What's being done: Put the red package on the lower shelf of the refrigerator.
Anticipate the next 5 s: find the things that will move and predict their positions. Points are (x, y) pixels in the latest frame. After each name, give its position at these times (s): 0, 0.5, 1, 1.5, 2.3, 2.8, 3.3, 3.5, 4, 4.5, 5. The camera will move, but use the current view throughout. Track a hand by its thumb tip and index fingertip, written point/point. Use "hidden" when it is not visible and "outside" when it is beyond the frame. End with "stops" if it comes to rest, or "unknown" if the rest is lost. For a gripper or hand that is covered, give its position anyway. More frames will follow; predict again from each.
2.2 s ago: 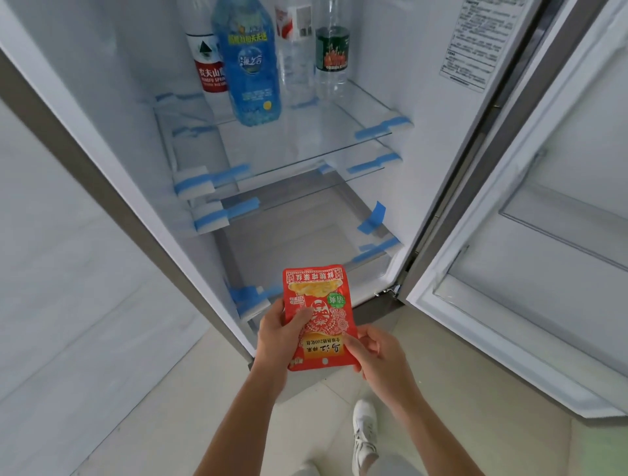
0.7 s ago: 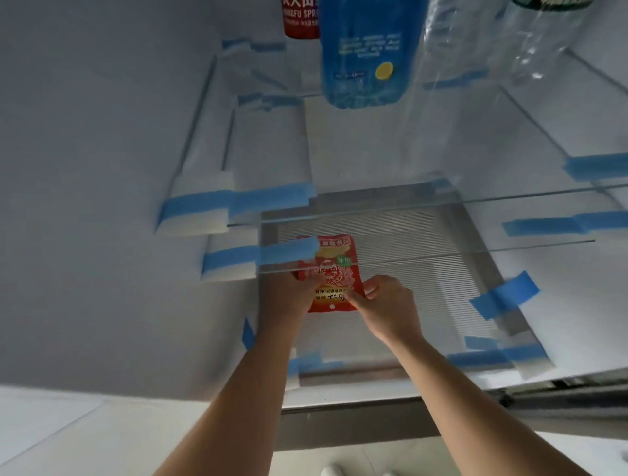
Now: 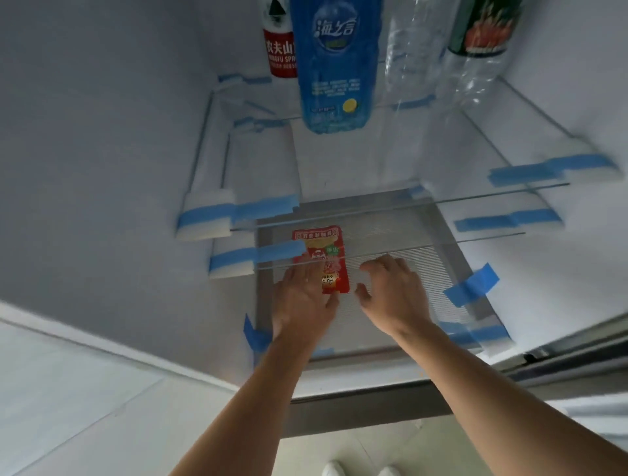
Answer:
left hand: (336, 289)/(319, 259) (386, 350)/(368, 300) (435, 358)/(419, 305) outside/(540, 422) unknown
right hand: (358, 283)/(364, 270) (410, 341)/(421, 297) (439, 361)/(467, 313) outside unknown

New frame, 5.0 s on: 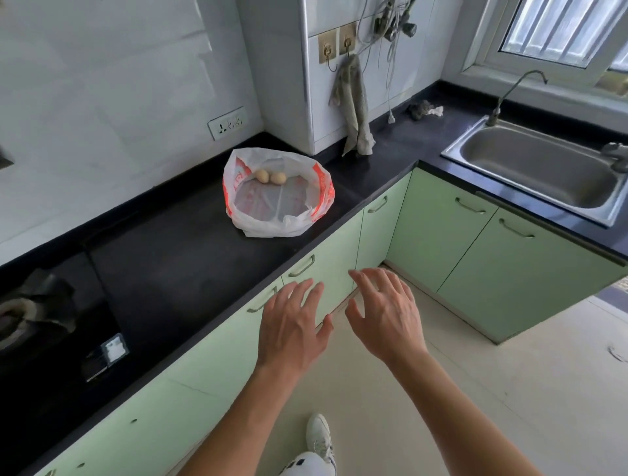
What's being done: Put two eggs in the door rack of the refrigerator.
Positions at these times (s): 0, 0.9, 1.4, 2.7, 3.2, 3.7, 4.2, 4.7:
brown egg: (262, 176) (262, 176) (262, 176) (258, 177) (260, 157) (251, 159) (231, 171) (223, 263)
brown egg: (279, 178) (279, 178) (279, 178) (281, 172) (291, 155) (279, 144) (257, 157) (232, 227)
left hand: (327, 318)/(316, 288) (300, 207)/(291, 192) (288, 189)/(276, 183) (267, 181)/(259, 175) (271, 152)/(267, 159) (263, 154)/(256, 157) (244, 161)/(239, 171) (224, 248)/(224, 256)
right hand: (352, 302)/(356, 277) (321, 200)/(321, 185) (308, 185)/(304, 175) (275, 176)/(281, 171) (283, 162)/(285, 154) (267, 149)/(271, 145) (248, 164)/(248, 162) (233, 244)/(232, 236)

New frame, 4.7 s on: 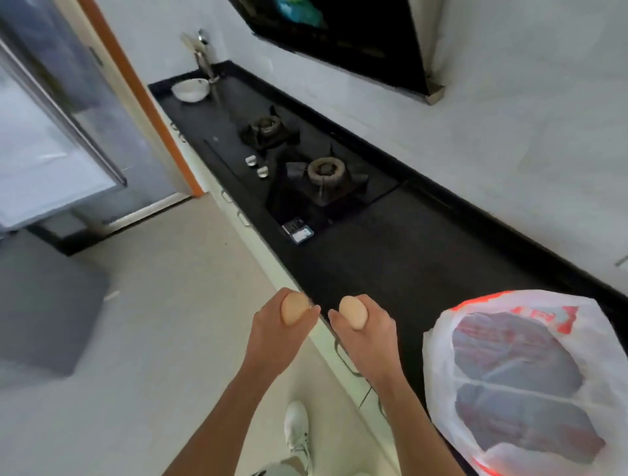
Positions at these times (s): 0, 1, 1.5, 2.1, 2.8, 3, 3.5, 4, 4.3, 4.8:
brown egg: (294, 307) (36, 334) outside outside outside outside outside outside outside (21, 191)
brown egg: (353, 312) (84, 303) (16, 304) outside outside outside outside outside (23, 160) (32, 172)
left hand: (316, 306)/(305, 307) (19, 322)/(6, 334) outside outside outside outside outside outside outside outside
right hand: (330, 317)/(339, 314) (38, 318)/(54, 312) outside outside outside outside outside outside outside (1, 166)/(6, 160)

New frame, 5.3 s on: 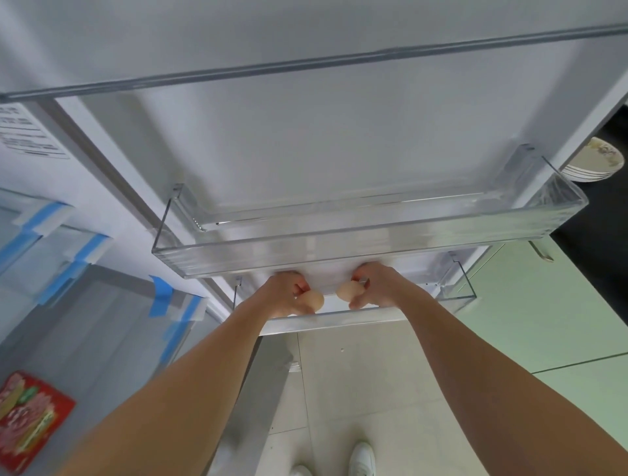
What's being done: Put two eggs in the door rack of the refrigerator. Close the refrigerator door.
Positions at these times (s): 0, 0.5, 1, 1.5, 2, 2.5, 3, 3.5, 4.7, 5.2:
brown egg: (310, 300) (301, 290) (301, 290) (301, 290) (301, 290) (301, 290) hidden hidden hidden hidden
gray refrigerator door: (343, 147) (343, 147) (343, 147) (343, 147) (363, 281) outside outside hidden outside outside
left hand: (311, 315)/(307, 297) (324, 309)/(312, 287) (328, 358)/(325, 301) (321, 411)/(317, 349) outside/(397, 447) outside unknown
right hand: (353, 309)/(353, 287) (368, 303)/(371, 278) (388, 348)/(392, 301) (413, 404)/(419, 350) outside outside outside unknown

